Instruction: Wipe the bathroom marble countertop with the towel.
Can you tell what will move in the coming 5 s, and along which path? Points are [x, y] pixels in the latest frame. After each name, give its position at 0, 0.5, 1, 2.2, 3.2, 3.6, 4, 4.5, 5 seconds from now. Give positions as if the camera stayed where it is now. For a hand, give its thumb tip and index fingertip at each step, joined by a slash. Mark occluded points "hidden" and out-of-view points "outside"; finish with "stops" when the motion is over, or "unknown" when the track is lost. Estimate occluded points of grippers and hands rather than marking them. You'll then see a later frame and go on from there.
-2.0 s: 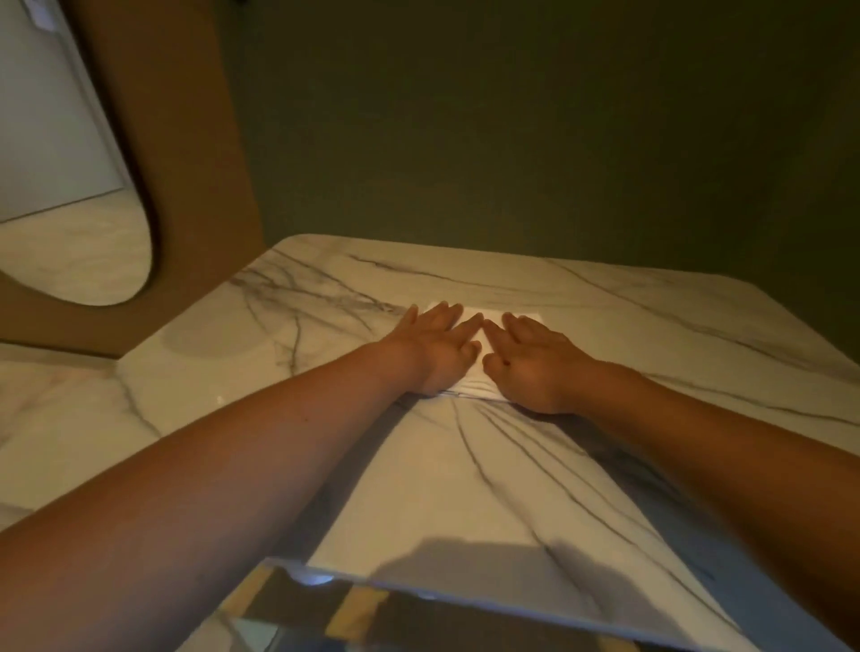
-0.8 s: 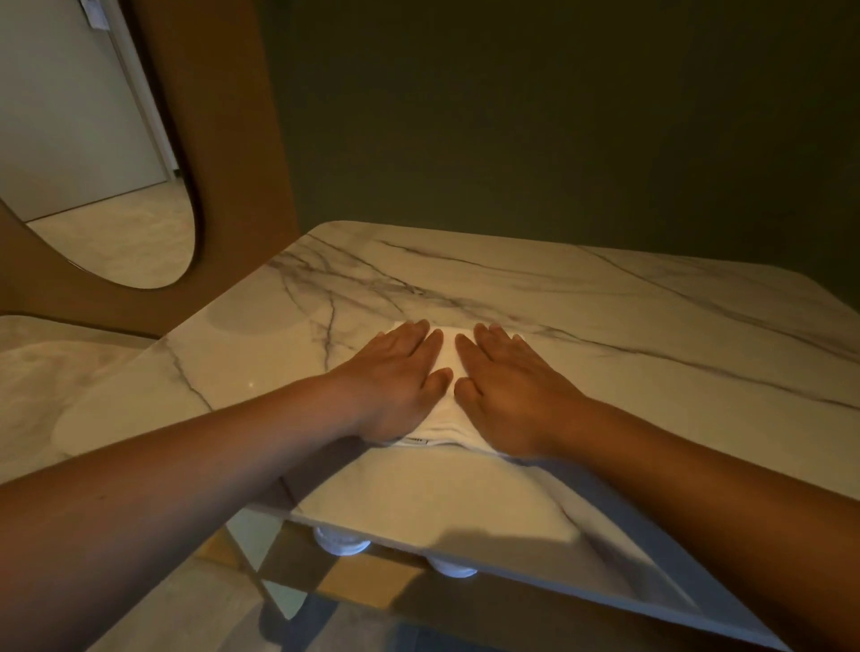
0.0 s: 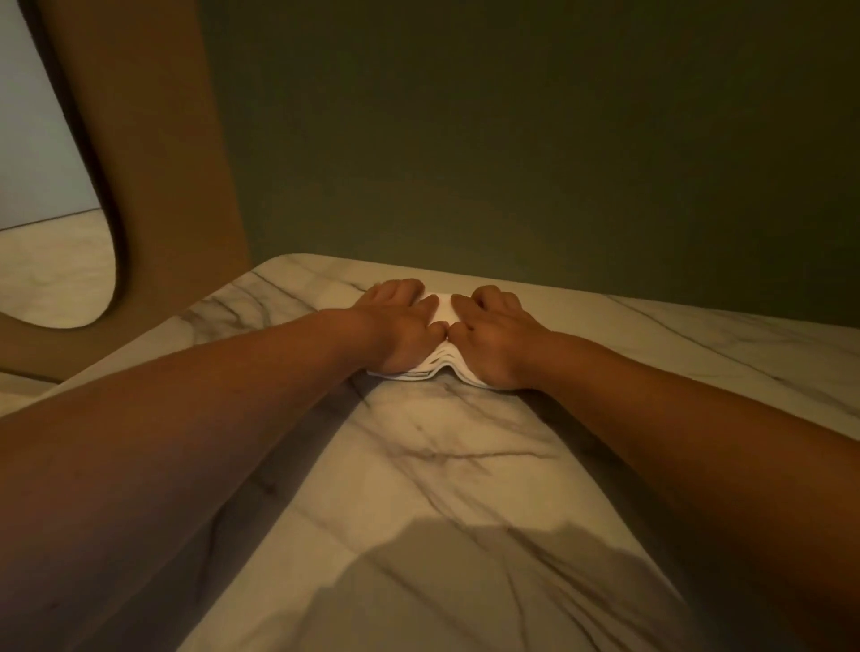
white folded towel: [445, 339] [445, 302] [445, 315] outside [349, 400] [377, 338] [393, 298] [390, 293] [344, 341]
left hand: [441, 320]/[431, 295] [444, 283]/[436, 273] [437, 298]/[433, 276] outside/[288, 574] [341, 374]/[351, 329] [368, 319]/[374, 295] [387, 281]/[391, 267] [379, 278]/[385, 259] [330, 319]/[343, 293]
right hand: [451, 322]/[457, 305] [450, 286]/[456, 276] [457, 305]/[464, 291] outside/[318, 588] [350, 392]/[371, 360] [375, 336]/[397, 327] [394, 297]/[403, 291] [386, 293]/[396, 273] [343, 327]/[365, 298]

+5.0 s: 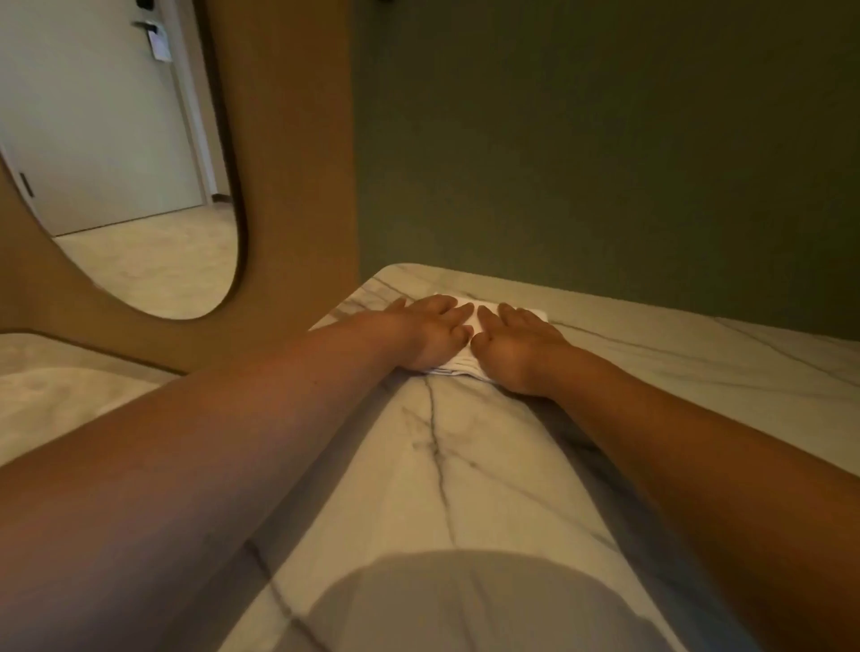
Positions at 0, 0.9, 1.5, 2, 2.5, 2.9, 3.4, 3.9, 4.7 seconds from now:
white folded towel: [469, 343] [370, 585] [365, 467] [423, 355] [433, 303] [419, 287] [397, 294] [344, 344] [151, 569]
left hand: [465, 323]/[467, 300] [354, 564]/[378, 463] [358, 434]/[375, 375] [411, 358]/[421, 326] [426, 293]/[429, 280] [408, 277]/[413, 263] [390, 280]/[391, 267] [339, 322]/[348, 303] [143, 509]/[178, 429]
right hand: [474, 330]/[484, 305] [366, 584]/[390, 462] [353, 440]/[377, 375] [428, 344]/[433, 320] [436, 292]/[439, 288] [425, 276]/[430, 273] [403, 282]/[405, 265] [352, 331]/[356, 303] [115, 553]/[164, 446]

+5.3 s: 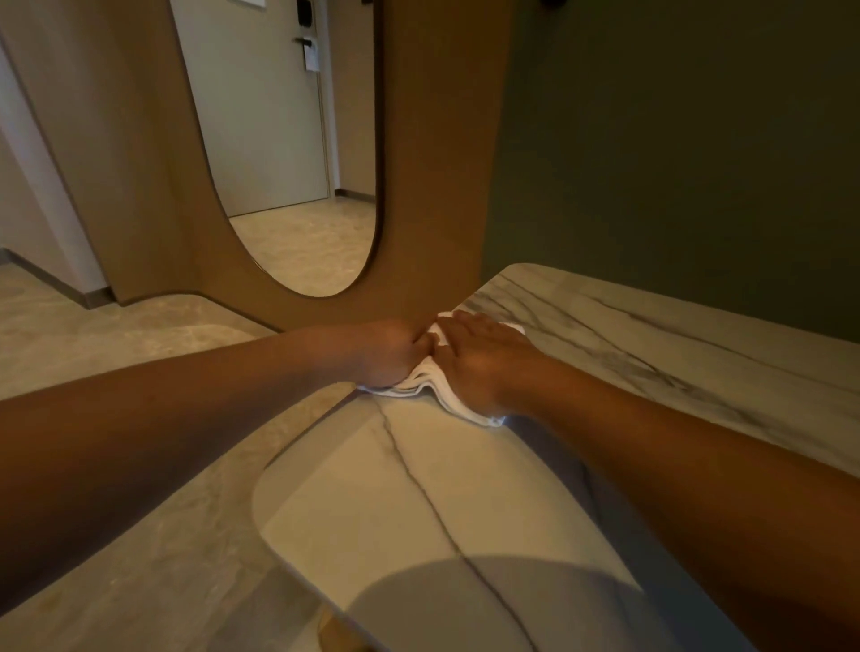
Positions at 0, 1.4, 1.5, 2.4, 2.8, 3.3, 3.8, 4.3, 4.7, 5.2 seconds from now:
white folded towel: [433, 366] [498, 289] [493, 294] [306, 481] [365, 590] outside hidden hidden hidden outside
left hand: [430, 333]/[436, 328] [502, 276]/[517, 273] [497, 279]/[511, 289] [294, 442]/[319, 412] [361, 605]/[363, 477] outside unknown
right hand: [437, 355]/[432, 325] [494, 280]/[500, 270] [492, 283]/[495, 272] [301, 459]/[322, 397] [361, 650]/[370, 500] outside unknown

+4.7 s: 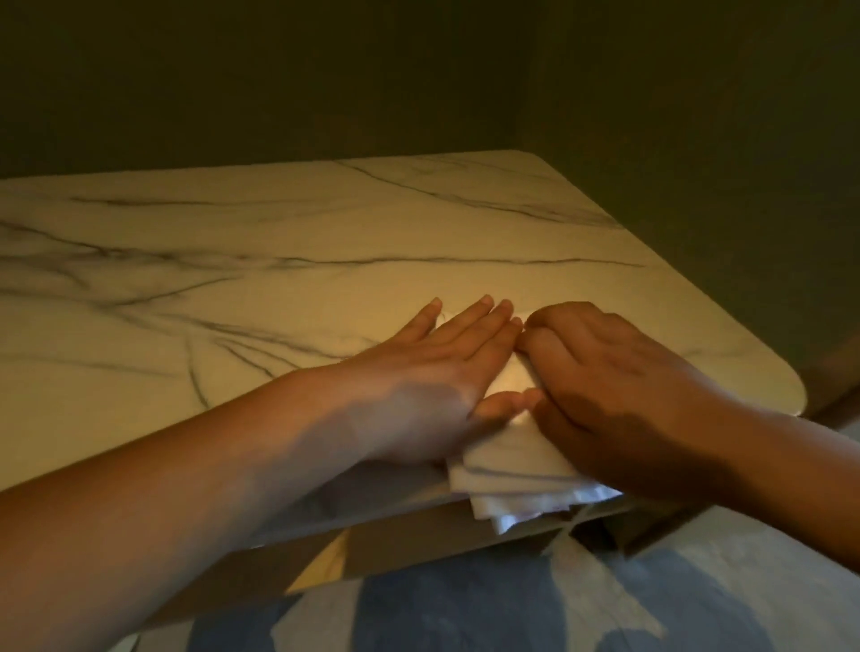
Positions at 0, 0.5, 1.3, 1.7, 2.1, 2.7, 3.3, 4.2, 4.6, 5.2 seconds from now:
white folded towel: [521, 417] [32, 487] outside outside [268, 313] [527, 289] [510, 254] [174, 270] outside [4, 256]
left hand: [532, 393]/[524, 310] [17, 393]/[22, 300] outside outside [242, 280]/[240, 237] [500, 265]/[494, 216] [472, 262]/[481, 197] [135, 248]/[147, 225] outside outside
right hand: [527, 389]/[520, 355] outside/[28, 362] outside outside [255, 276]/[250, 238] [526, 252]/[514, 222] [512, 223]/[505, 201] [161, 241]/[174, 221] outside outside

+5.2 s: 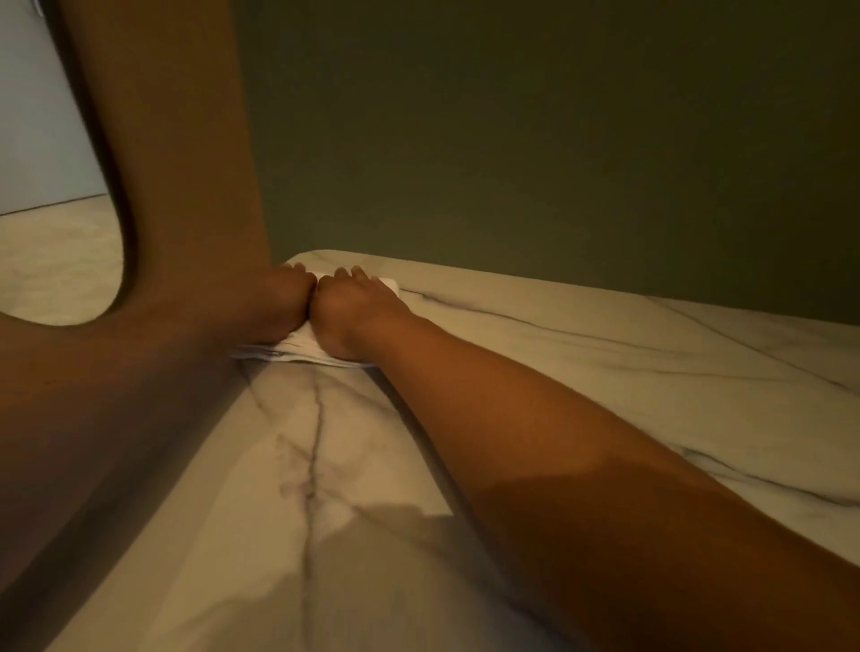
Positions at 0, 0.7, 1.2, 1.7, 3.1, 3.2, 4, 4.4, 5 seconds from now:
white folded towel: [309, 324] [570, 336] [770, 359] [848, 367] outside outside [560, 417] [554, 354] [584, 394]
left hand: [306, 306]/[304, 293] [563, 308]/[550, 311] [759, 328]/[734, 320] [855, 337]/[832, 329] outside outside [553, 386]/[542, 370] [544, 323]/[540, 313] [568, 369]/[553, 329]
right hand: [323, 309]/[327, 279] [606, 317]/[594, 301] [808, 344]/[784, 332] outside outside outside [575, 388]/[556, 351] [568, 326]/[555, 300] [603, 371]/[595, 332]

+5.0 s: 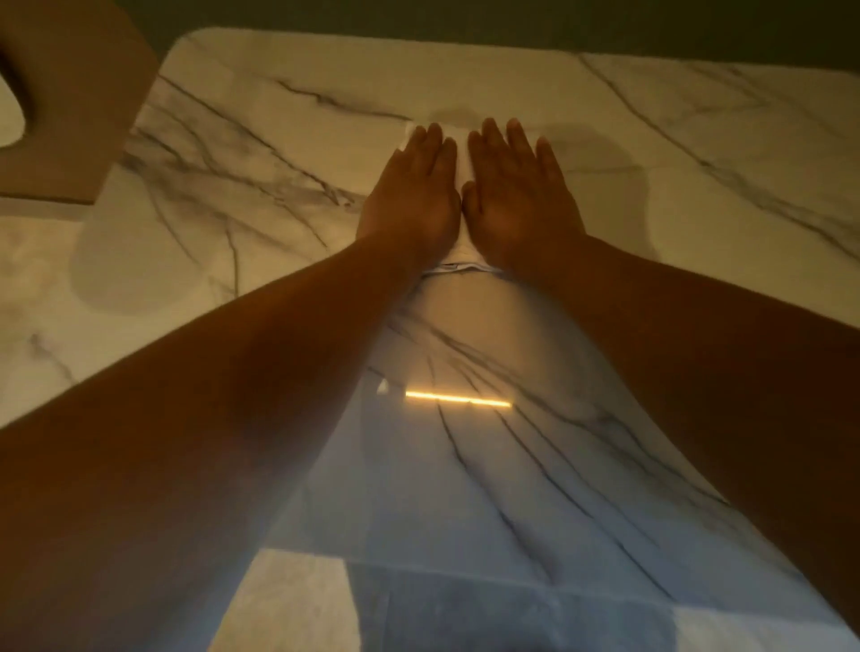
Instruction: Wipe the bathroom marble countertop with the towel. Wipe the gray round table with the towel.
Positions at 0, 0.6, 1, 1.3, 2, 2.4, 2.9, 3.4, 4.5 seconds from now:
white folded towel: [461, 202] [490, 482] [503, 535] [512, 565] hidden hidden hidden hidden hidden
left hand: [445, 181]/[441, 133] [482, 472]/[461, 412] [432, 493]/[440, 455] [437, 507]/[458, 451] unknown
right hand: [471, 183]/[480, 133] [498, 476]/[518, 398] [584, 521]/[567, 447] [592, 536]/[591, 503] unknown

